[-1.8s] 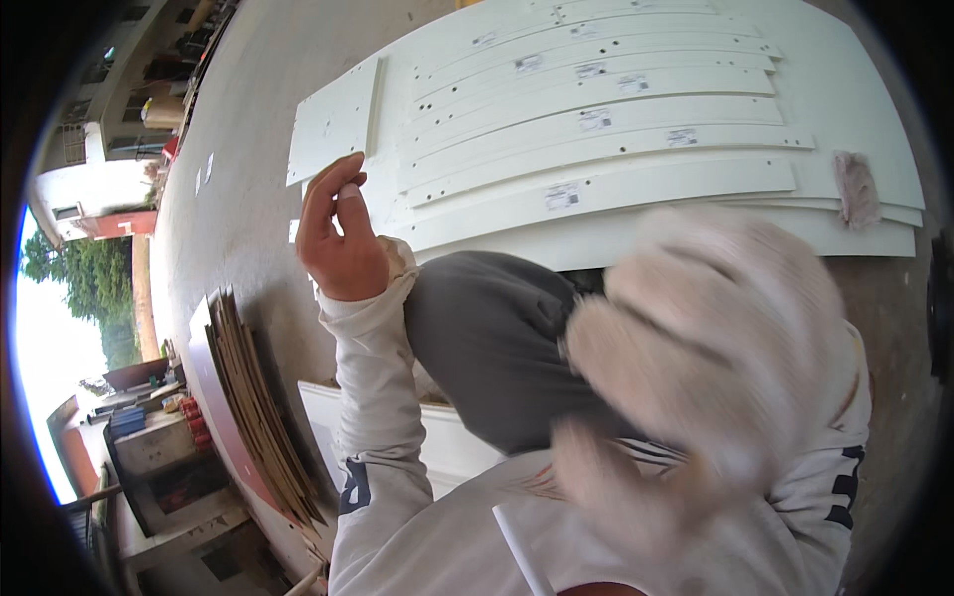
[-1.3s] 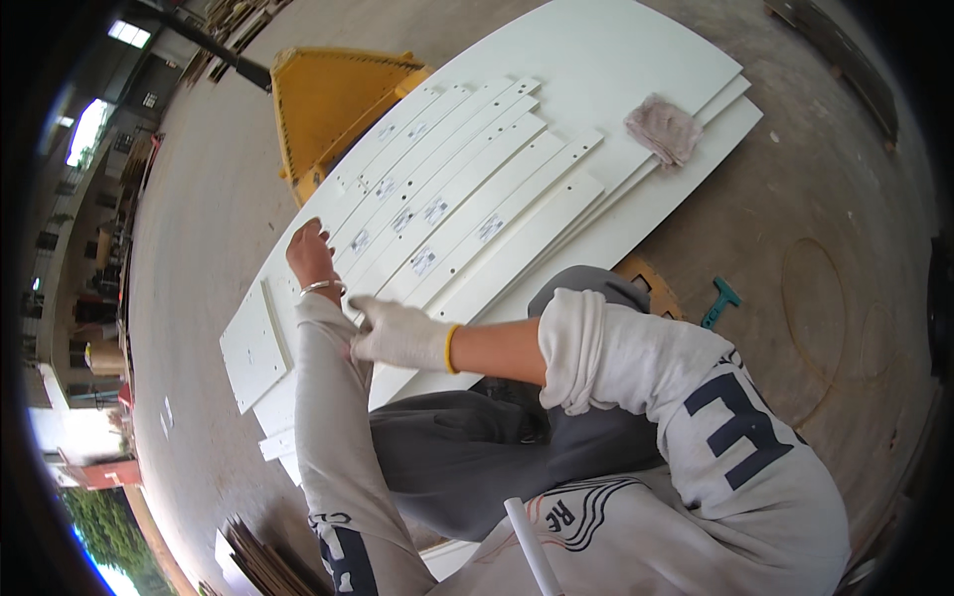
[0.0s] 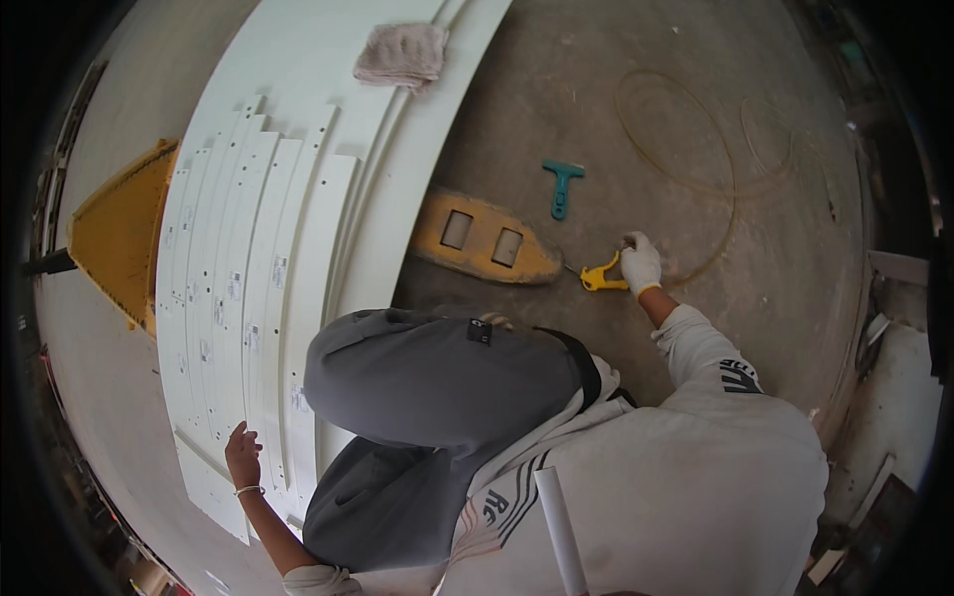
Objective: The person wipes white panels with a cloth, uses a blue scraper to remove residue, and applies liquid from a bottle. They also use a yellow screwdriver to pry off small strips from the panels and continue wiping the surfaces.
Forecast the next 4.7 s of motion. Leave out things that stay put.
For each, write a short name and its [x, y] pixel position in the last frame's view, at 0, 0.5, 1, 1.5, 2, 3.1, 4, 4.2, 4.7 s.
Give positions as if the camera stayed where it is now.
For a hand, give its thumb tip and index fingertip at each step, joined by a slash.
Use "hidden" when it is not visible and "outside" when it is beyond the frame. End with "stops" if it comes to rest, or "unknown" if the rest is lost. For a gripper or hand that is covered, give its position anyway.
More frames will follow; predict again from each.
yellow-handled tool with metal nozzle: [601, 276] [607, 268] [444, 206] [305, 197] [259, 350] [261, 338] [258, 386] [277, 343] [289, 332]
long white board with label: [306, 320] [306, 320] [309, 339] [303, 344] [281, 373] [259, 352] [315, 344] [324, 327] [324, 327]
left hand: [248, 434]/[245, 422] [270, 407]/[266, 395] [334, 385]/[299, 365] [309, 369]/[293, 356] [284, 368]/[268, 369] [267, 354]/[239, 351] [325, 320]/[303, 311] [288, 347]/[263, 345] [294, 361]/[277, 362]
right hand: [628, 247]/[628, 234] [629, 278]/[623, 247] [486, 203]/[483, 187] [372, 176]/[391, 156] [319, 291]/[337, 269] [318, 286]/[332, 275] [307, 331]/[320, 313] [324, 311]/[340, 290] [332, 303]/[342, 281]

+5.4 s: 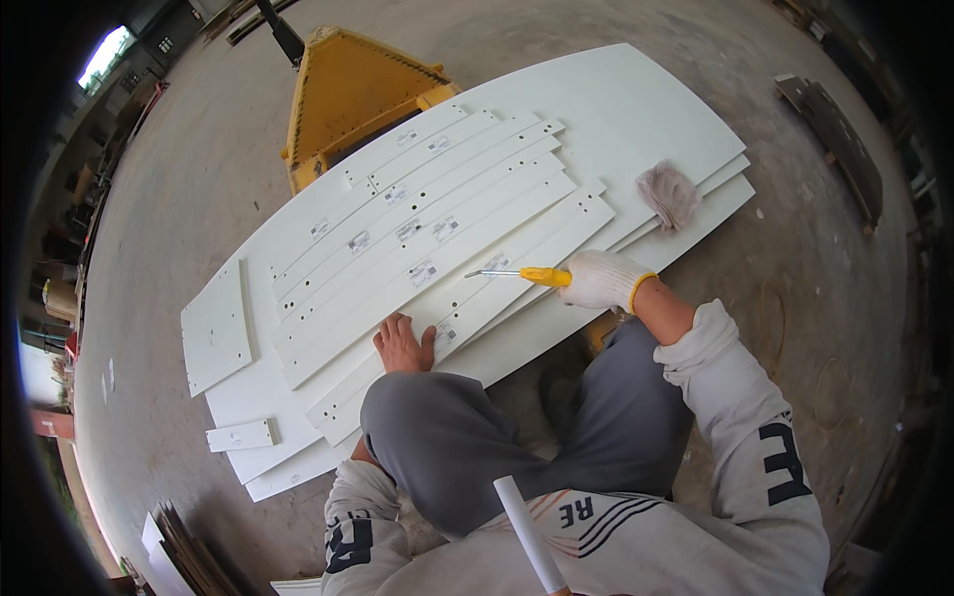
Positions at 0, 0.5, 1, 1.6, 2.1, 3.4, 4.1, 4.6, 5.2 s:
yellow-handled tool with metal nozzle: [543, 276] [634, 263] [608, 271] [592, 280] [581, 271] [575, 275] [585, 267] stops
narrow white strip with holes: [455, 295] [457, 295] [442, 283] [439, 304] [447, 313] stops
left hand: [431, 331]/[408, 317] [416, 331]/[408, 320] [410, 318]/[403, 310] [411, 313]/[409, 319] [406, 312]/[396, 291] [411, 306]/[405, 291] [421, 314]/[418, 293] [417, 304]/[407, 281] [406, 277]/[410, 263]
right hand: [570, 297]/[582, 295] [658, 281]/[665, 277] [634, 291]/[642, 286] [609, 301]/[627, 295] [594, 293]/[608, 291] [596, 294]/[611, 295] stops

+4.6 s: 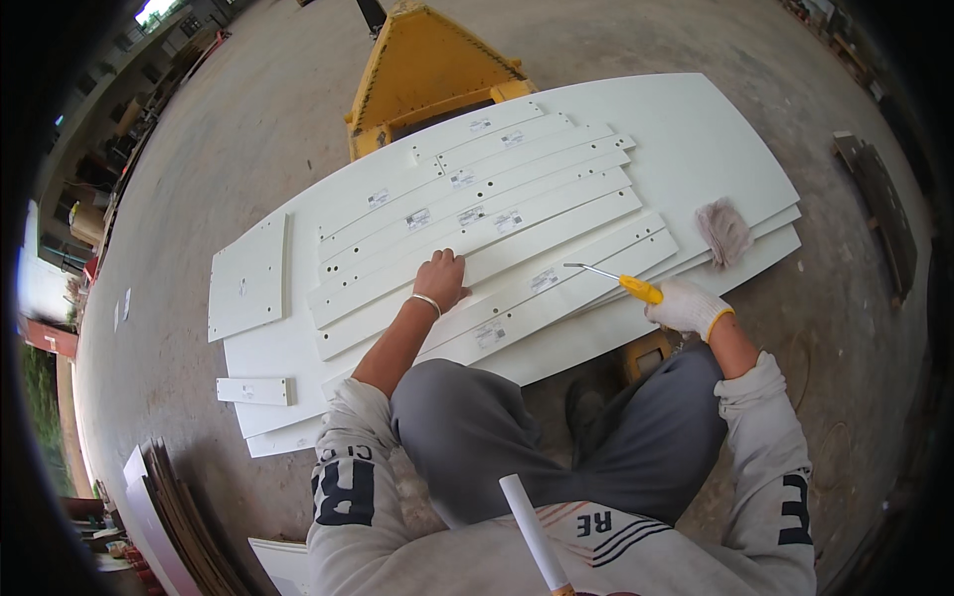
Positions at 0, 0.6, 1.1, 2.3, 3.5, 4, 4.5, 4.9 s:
yellow-handled tool with metal nozzle: [638, 288] [637, 290] [630, 290] [619, 281] [626, 270] stops
wide white board with label: [484, 264] [484, 268] [493, 298] stops
narrow white strip with holes: [471, 218] [471, 218] [471, 218] [490, 257] [473, 235] [471, 233] [489, 246] [489, 247]
left hand: [463, 292]/[458, 267] [458, 263]/[464, 250] [458, 262]/[446, 233] [470, 273]/[467, 263] [466, 253]/[448, 233] [458, 234]/[454, 230] [499, 249]/[494, 253] [454, 229]/[442, 210]
right hand: [650, 316]/[663, 318] [648, 317]/[663, 319] [645, 314]/[653, 316] [634, 302]/[637, 302] [635, 288]/[644, 282] [637, 294]/[647, 288] [636, 297]/[643, 293] [633, 298]/[639, 294]

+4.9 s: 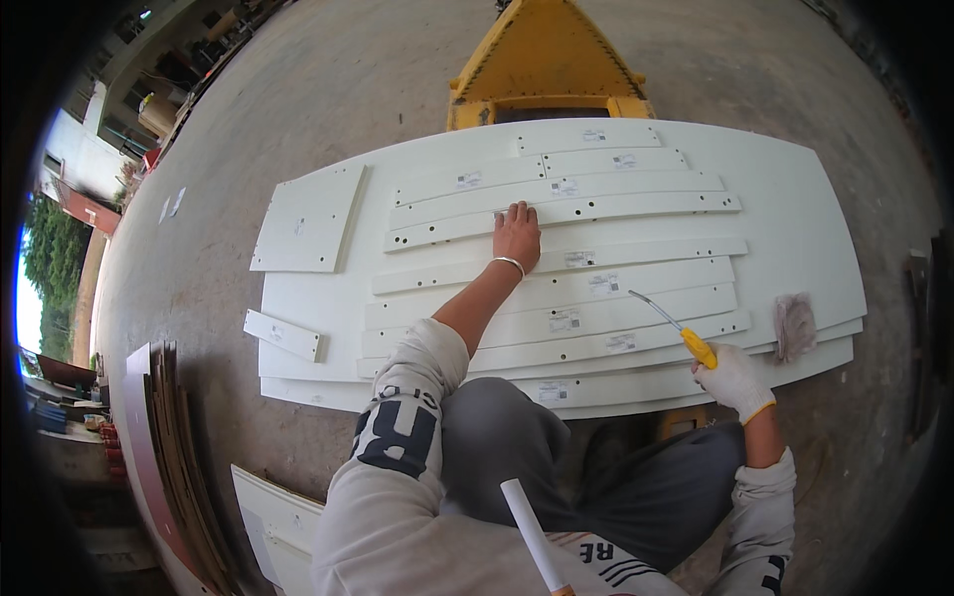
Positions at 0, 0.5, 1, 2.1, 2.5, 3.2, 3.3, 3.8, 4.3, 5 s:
yellow-handled tool with metal nozzle: [696, 346] [689, 347] [689, 343] [724, 328] [710, 348] [707, 349] [704, 345] [693, 348] [687, 344] [686, 343]
long white board with large holes: [558, 212] [558, 221] [562, 219] [565, 214] [568, 212] [546, 219] [551, 222] [545, 210] [523, 153] [530, 149]
left hand: [538, 233]/[531, 210] [533, 233]/[528, 211] [534, 227]/[535, 217] [535, 230]/[531, 215] [535, 219]/[531, 213] [537, 220]/[530, 213] [546, 225]/[531, 218] [556, 210]/[523, 203] [548, 156]/[507, 144] [554, 156]/[521, 138]
right hand: [696, 371]/[701, 367] [691, 367]/[696, 361] [694, 368]/[698, 362] [730, 353]/[737, 350] [720, 367]/[726, 366] [707, 371]/[718, 368] [705, 367]/[715, 366] [701, 370]/[708, 366] stops

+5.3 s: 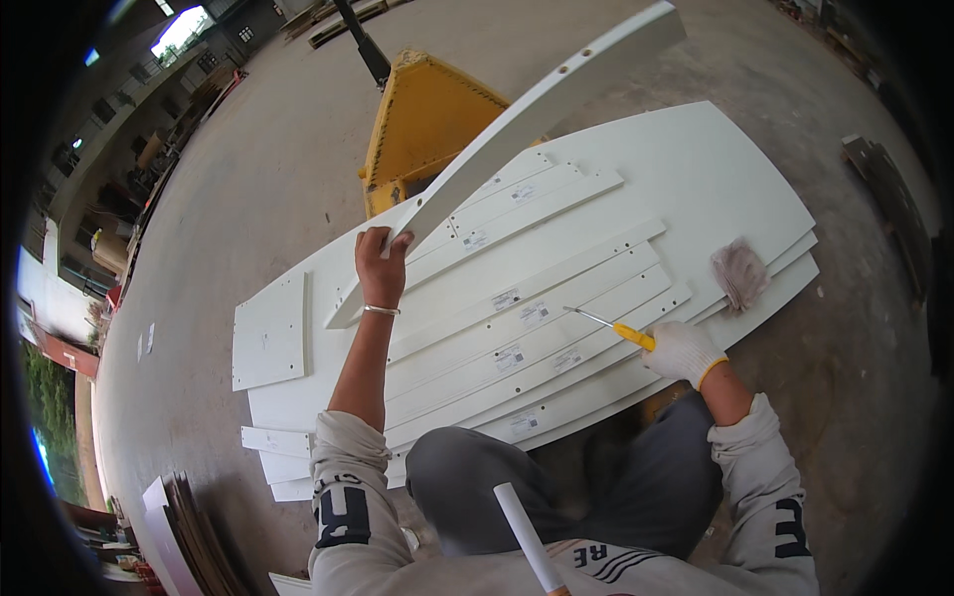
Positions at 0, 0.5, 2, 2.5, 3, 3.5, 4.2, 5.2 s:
yellow-handled tool with metal nozzle: [632, 335] [617, 332] [633, 320] [621, 339] [617, 339] [621, 333] [675, 305] [647, 322]
long white board with large holes: [441, 197] [462, 184] [485, 276] [502, 281] stops
long white board with end holes: [474, 240] [474, 240] [474, 240] [471, 245] [486, 254] [484, 248] [485, 257] [467, 213]
left hand: [411, 233]/[394, 238] [379, 276]/[367, 282] [502, 271]/[484, 269] [469, 272]/[455, 245] [474, 282]/[461, 260] [466, 273]/[455, 248] [463, 256]/[448, 264] [464, 207]/[438, 214]
right hand: [651, 355]/[657, 348] [648, 356]/[647, 355] [638, 346]/[643, 345] [629, 354]/[636, 348] [628, 354]/[637, 348] [635, 346]/[644, 341] [685, 317]/[697, 317] [656, 338]/[664, 334]

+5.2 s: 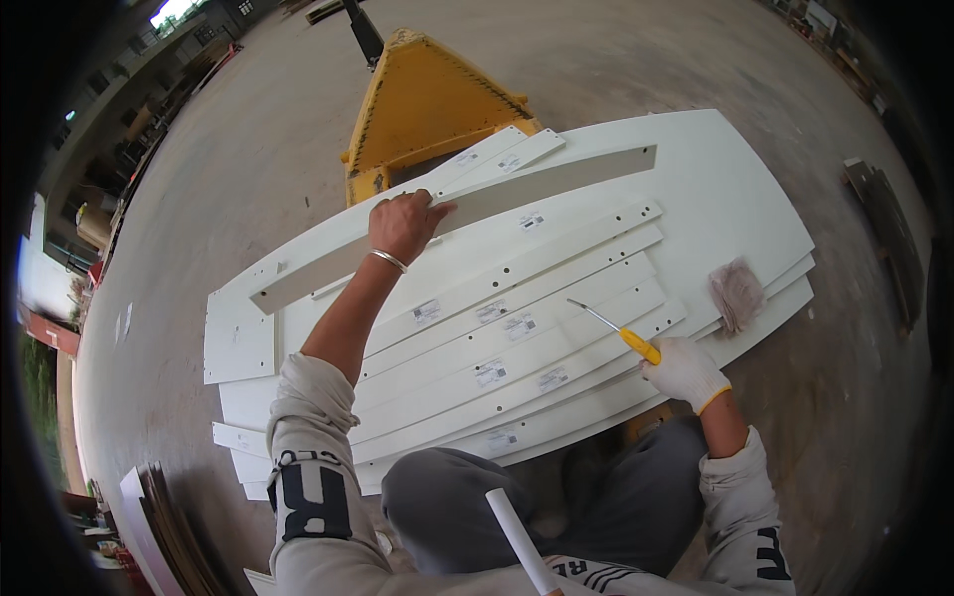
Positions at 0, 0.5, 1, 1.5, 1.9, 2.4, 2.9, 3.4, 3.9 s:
yellow-handled tool with metal nozzle: [639, 344] [632, 369] [633, 370] [629, 371] [628, 373] [618, 374] [616, 374] [634, 360] [617, 387]
long white board with end holes: [455, 210] [420, 202] [396, 199] [352, 190] [228, 212] [332, 159] [425, 102] [464, 251] [473, 265]
left hand: [451, 205]/[423, 210] [417, 201]/[397, 211] [392, 198]/[373, 211] [343, 205]/[330, 215] [223, 231]/[240, 234] [317, 170]/[306, 178] [455, 107]/[443, 101] [451, 259]/[441, 254] [422, 261]/[416, 231]
right hand: [648, 363]/[655, 357] [635, 390]/[640, 386] [638, 394]/[642, 388] [638, 394]/[641, 390] [633, 395]/[639, 391] [627, 395]/[638, 389] [631, 396]/[634, 391] [649, 377]/[657, 370] [625, 408]/[623, 397]

